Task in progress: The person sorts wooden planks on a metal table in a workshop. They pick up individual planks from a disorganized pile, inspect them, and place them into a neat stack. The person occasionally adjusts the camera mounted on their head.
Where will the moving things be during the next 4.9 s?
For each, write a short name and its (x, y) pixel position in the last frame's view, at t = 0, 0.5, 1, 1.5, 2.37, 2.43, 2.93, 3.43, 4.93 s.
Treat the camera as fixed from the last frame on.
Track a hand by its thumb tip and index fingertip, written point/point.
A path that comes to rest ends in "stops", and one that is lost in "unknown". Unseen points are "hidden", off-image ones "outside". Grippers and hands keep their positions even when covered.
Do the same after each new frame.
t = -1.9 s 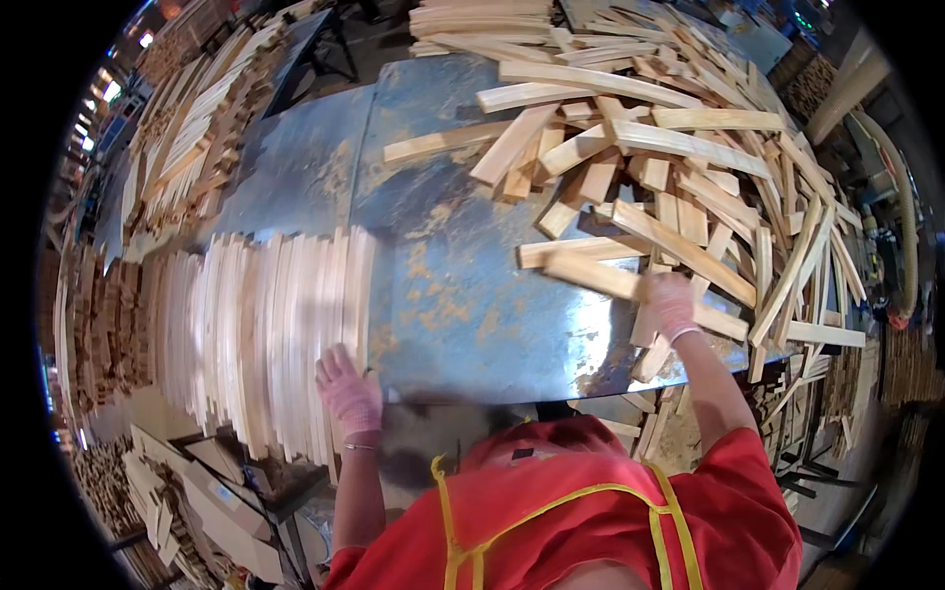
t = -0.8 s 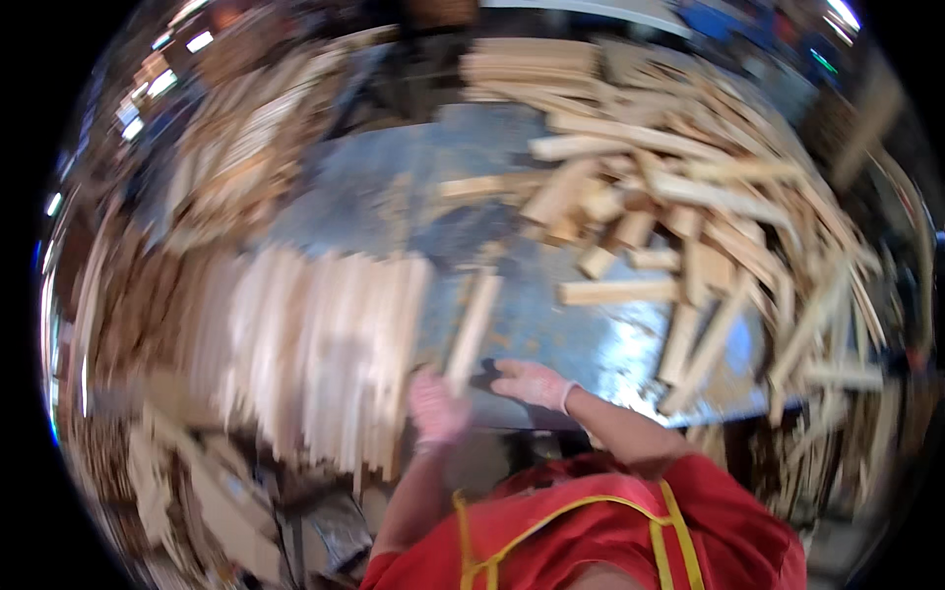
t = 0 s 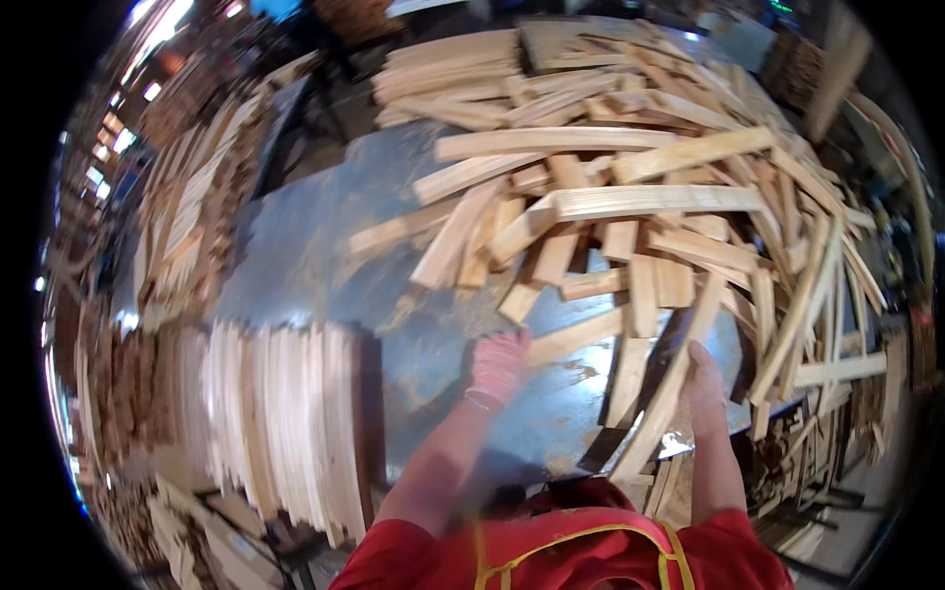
tan wooden plank: (569, 339) (368, 453) hidden hidden hidden hidden hidden hidden hidden
curved wooden plank: (672, 381) (412, 467) (279, 495) hidden hidden hidden hidden hidden hidden
bundle of aligned wooden planks: (317, 428) (317, 428) (336, 447) (366, 421) (229, 308) (252, 327) (345, 434) (331, 419) (309, 428)
left hand: (532, 373)/(519, 342) (416, 504)/(414, 490) (320, 498)/(325, 498) (339, 457)/(347, 454) (244, 401)/(200, 366) (256, 408)/(218, 369) (309, 448)/(309, 429) (365, 473)/(353, 449) (256, 408)/(245, 398)
right hand: (693, 343)/(686, 341) (492, 415)/(493, 400) (383, 436)/(387, 418) (410, 382)/(427, 358) (308, 350)/(337, 275) (323, 362)/(351, 293) (426, 441)/(421, 407) (382, 430)/(402, 405) (389, 453)/(401, 433)

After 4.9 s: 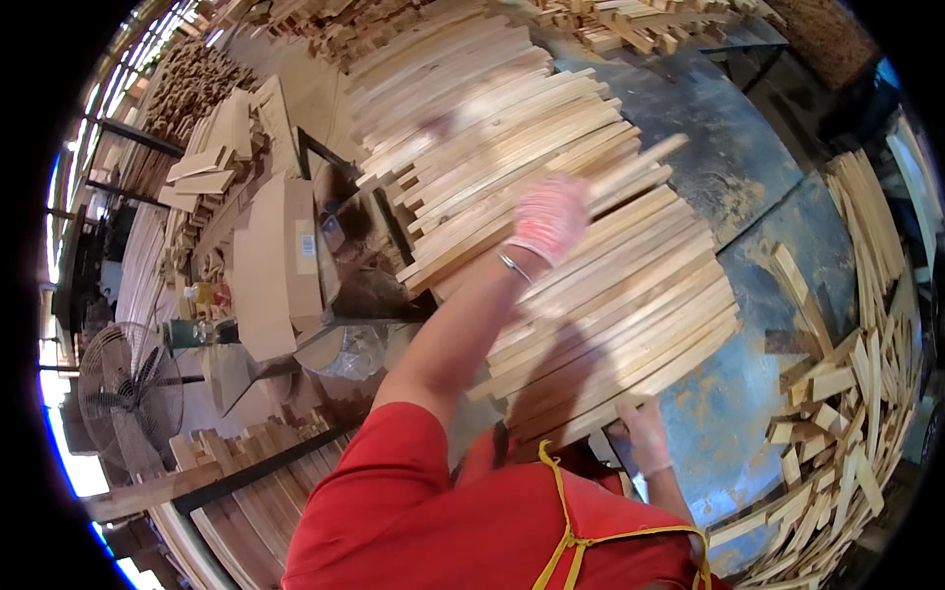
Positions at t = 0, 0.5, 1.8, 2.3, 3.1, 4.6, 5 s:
pale curved wooden plank: (583, 202) (575, 233) outside outside outside stops
brownish wooden plank: hidden hidden outside outside (721, 586) (719, 478) hidden
left hand: (572, 211)/(569, 187) (537, 296)/(538, 241) (637, 488)/(660, 479) (671, 578)/(704, 570) (704, 569)/(734, 555) (661, 476)/(678, 444) (659, 365)/(672, 334)
right hand: (629, 404)/(638, 390) (571, 405)/(600, 397) outside outside outside (677, 513)/(674, 500) (680, 514)/(681, 503)

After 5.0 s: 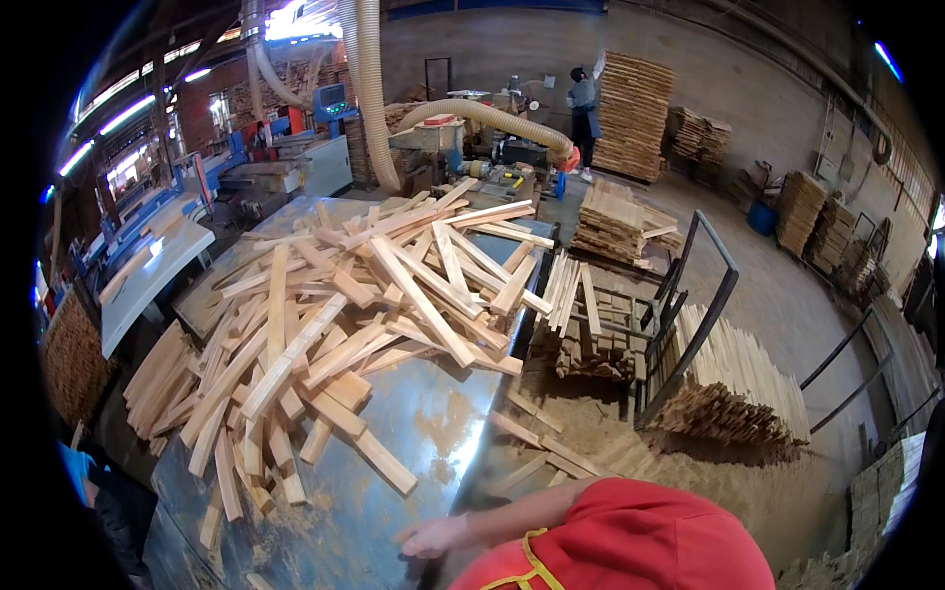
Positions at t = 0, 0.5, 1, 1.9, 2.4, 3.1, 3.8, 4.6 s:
wide pale wooden plank: (421, 299) (426, 281) (426, 286) (362, 389) (345, 399) (258, 507) hidden hidden
slim wooden plank: (436, 280) (436, 280) (438, 263) (412, 395) (399, 395) (350, 425) (334, 471) (294, 575)
curved wooden plank: hidden hidden hidden hidden hidden (293, 417) (293, 417) (297, 444)
left hand: outside (382, 480)/(354, 467) (383, 468)/(354, 456) (412, 511)/(383, 495) (421, 523)/(392, 514) (398, 511)/(374, 506) (394, 508)/(378, 507) (337, 577)/(330, 581)
right hand: (406, 551)/(402, 551) (456, 332)/(469, 315) (457, 321)/(474, 294) (410, 429)/(424, 424) (392, 457)/(389, 448) (356, 477)/(358, 477) (389, 517)/(387, 513) (395, 473)/(394, 474)

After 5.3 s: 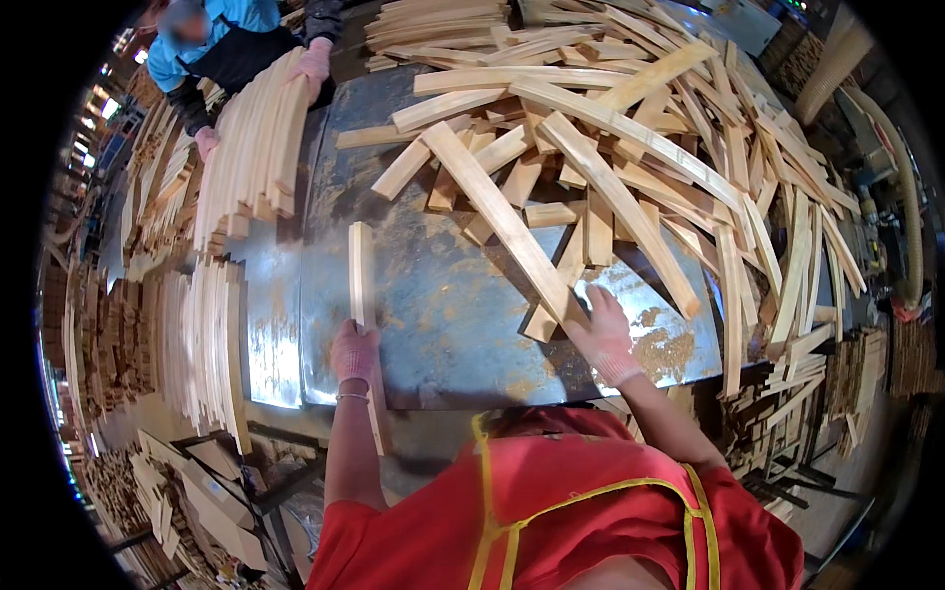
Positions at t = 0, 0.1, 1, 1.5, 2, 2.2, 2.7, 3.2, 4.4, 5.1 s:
slim wooden plank: (363, 317) (368, 296) (349, 332) (331, 343) (310, 326) (320, 313) (347, 337) (272, 329) hidden hidden
curved wooden plank: (499, 218) (497, 212) (362, 318) (350, 343) (325, 328) (335, 315) (357, 333) (283, 325) hidden hidden
curved wooden plank: (623, 206) (623, 206) (570, 225) (453, 265) (340, 330) (352, 319) (369, 327) (304, 320) hidden hidden
tan wooden plank: (729, 307) (729, 307) (729, 307) (729, 307) (722, 278) (720, 284) (621, 281) (324, 324) hidden hidden
pale wooden plank: hidden hidden hidden hidden hidden hidden hidden hidden (459, 105) (427, 151)
tan wooden plank: hidden hidden hidden hidden hidden hidden hidden hidden (482, 142) (426, 184)
light wooden plank: hidden hidden hidden hidden hidden hidden hidden hidden (502, 75) (428, 130)
flat wooden plank: hidden hidden hidden hidden hidden hidden hidden hidden (437, 157) (388, 247)
left hand: (376, 331)/(358, 325) (382, 317)/(355, 303) (351, 356)/(339, 339) (441, 347)/(423, 311) (340, 373)/(318, 353) (344, 388)/(308, 367) (385, 386)/(350, 368) (332, 369)/(299, 351) (257, 369)/(243, 361) (287, 370)/(265, 342)
right hand: (573, 321)/(591, 287) (549, 314)/(567, 279) (621, 338)/(627, 304) (484, 393)/(495, 352) (715, 346)/(739, 332) (713, 356)/(732, 338) (637, 371)/(631, 332) (357, 381)/(367, 366) (462, 134)/(466, 149) (394, 204)/(409, 196)

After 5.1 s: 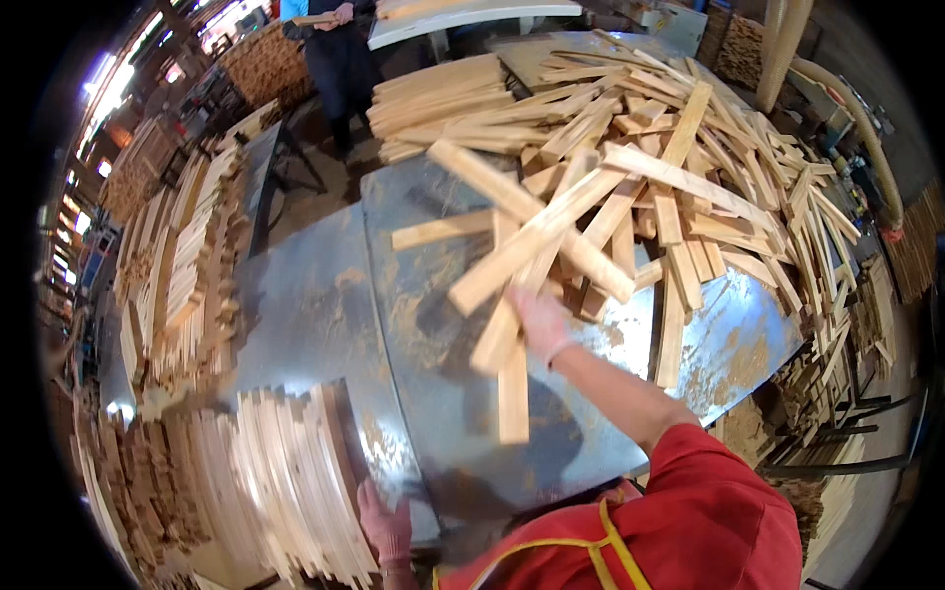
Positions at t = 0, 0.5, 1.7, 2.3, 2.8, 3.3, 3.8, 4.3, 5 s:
pale wooden plank: (534, 239) (434, 387) (352, 495) hidden hidden hidden hidden hidden hidden
tan wooden plank: (532, 273) (443, 432) (371, 450) (362, 474) hidden hidden hidden hidden hidden
light wooden plank: (532, 217) (429, 387) (411, 461) (374, 477) hidden hidden hidden hidden hidden
flat wooden plank: (511, 347) (422, 421) (422, 421) (425, 429) (375, 454) hidden hidden hidden hidden
curved wooden plank: hidden hidden hidden hidden (607, 229) (609, 328) (532, 391) (447, 406) (385, 478)
light wooden plank: hidden hidden hidden hidden (665, 190) (649, 260) (539, 427) (478, 425) (425, 415)
left hand: (404, 501)/(368, 479) (422, 486)/(397, 456) (419, 501)/(409, 483) (434, 490)/(400, 471) (378, 507)/(358, 495) (466, 470)/(439, 444) (512, 474)/(482, 444) (472, 500)/(458, 501) (450, 492)/(444, 493)
right hand: (506, 300)/(513, 289) (448, 456)/(461, 430) (439, 517)/(446, 486) (449, 492)/(446, 469) (618, 219)/(652, 220) (588, 351)/(609, 321) (507, 490)/(508, 469) (550, 462)/(550, 434) (491, 466)/(486, 463)

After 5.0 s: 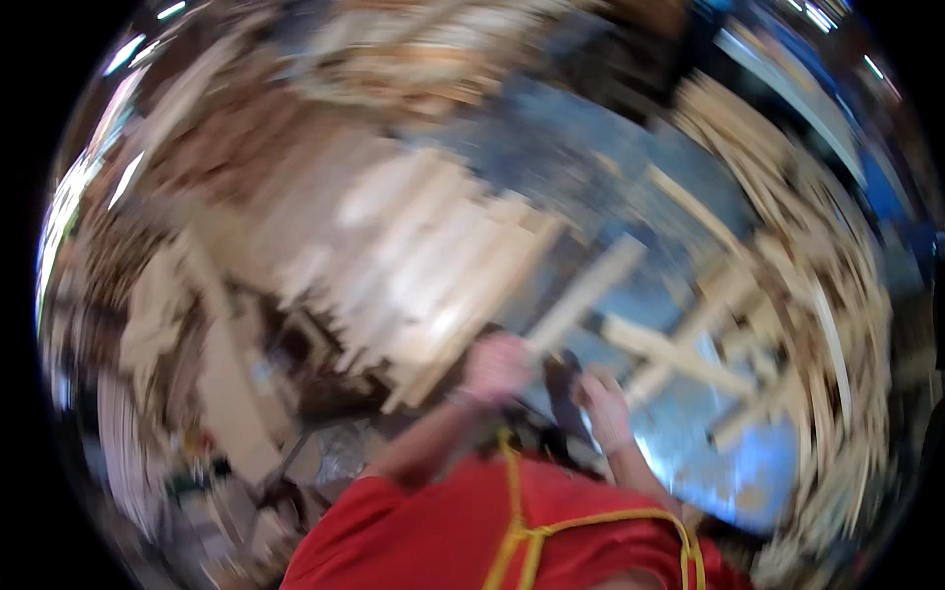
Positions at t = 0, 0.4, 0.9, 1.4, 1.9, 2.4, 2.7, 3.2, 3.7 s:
light wooden plank: (579, 299) (503, 318) hidden hidden hidden hidden hidden hidden hidden
pale wooden plank: (672, 354) (672, 354) (639, 326) (487, 311) hidden hidden hidden hidden hidden
tan wooden plank: (682, 336) (682, 336) (677, 357) (581, 330) (527, 317) hidden hidden hidden hidden
tan wooden plank: hidden hidden hidden hidden (790, 390) (790, 390) (785, 386) (755, 364) (570, 327)
light wooden plank: hidden hidden hidden hidden (796, 397) (796, 397) (794, 395) (727, 419) (611, 362)
flat wooden plank: hidden (744, 422) (744, 422) (744, 422) (744, 422) (744, 422) (744, 422) (667, 411) (556, 400)
left hand: (524, 369)/(514, 365) (553, 367)/(562, 323) (562, 385)/(569, 355) (482, 385)/(478, 355) (498, 370)/(504, 333) (746, 379)/(750, 357) (757, 392)/(753, 377) (667, 408)/(665, 403) (538, 386)/(536, 372)
right hand: (587, 378)/(581, 374) (694, 403)/(695, 400) (652, 375)/(655, 368) (536, 360)/(537, 364) (710, 384)/(712, 378) (786, 410)/(779, 418) (782, 399)/(779, 399) (654, 430)/(657, 413) (596, 359)/(593, 359)

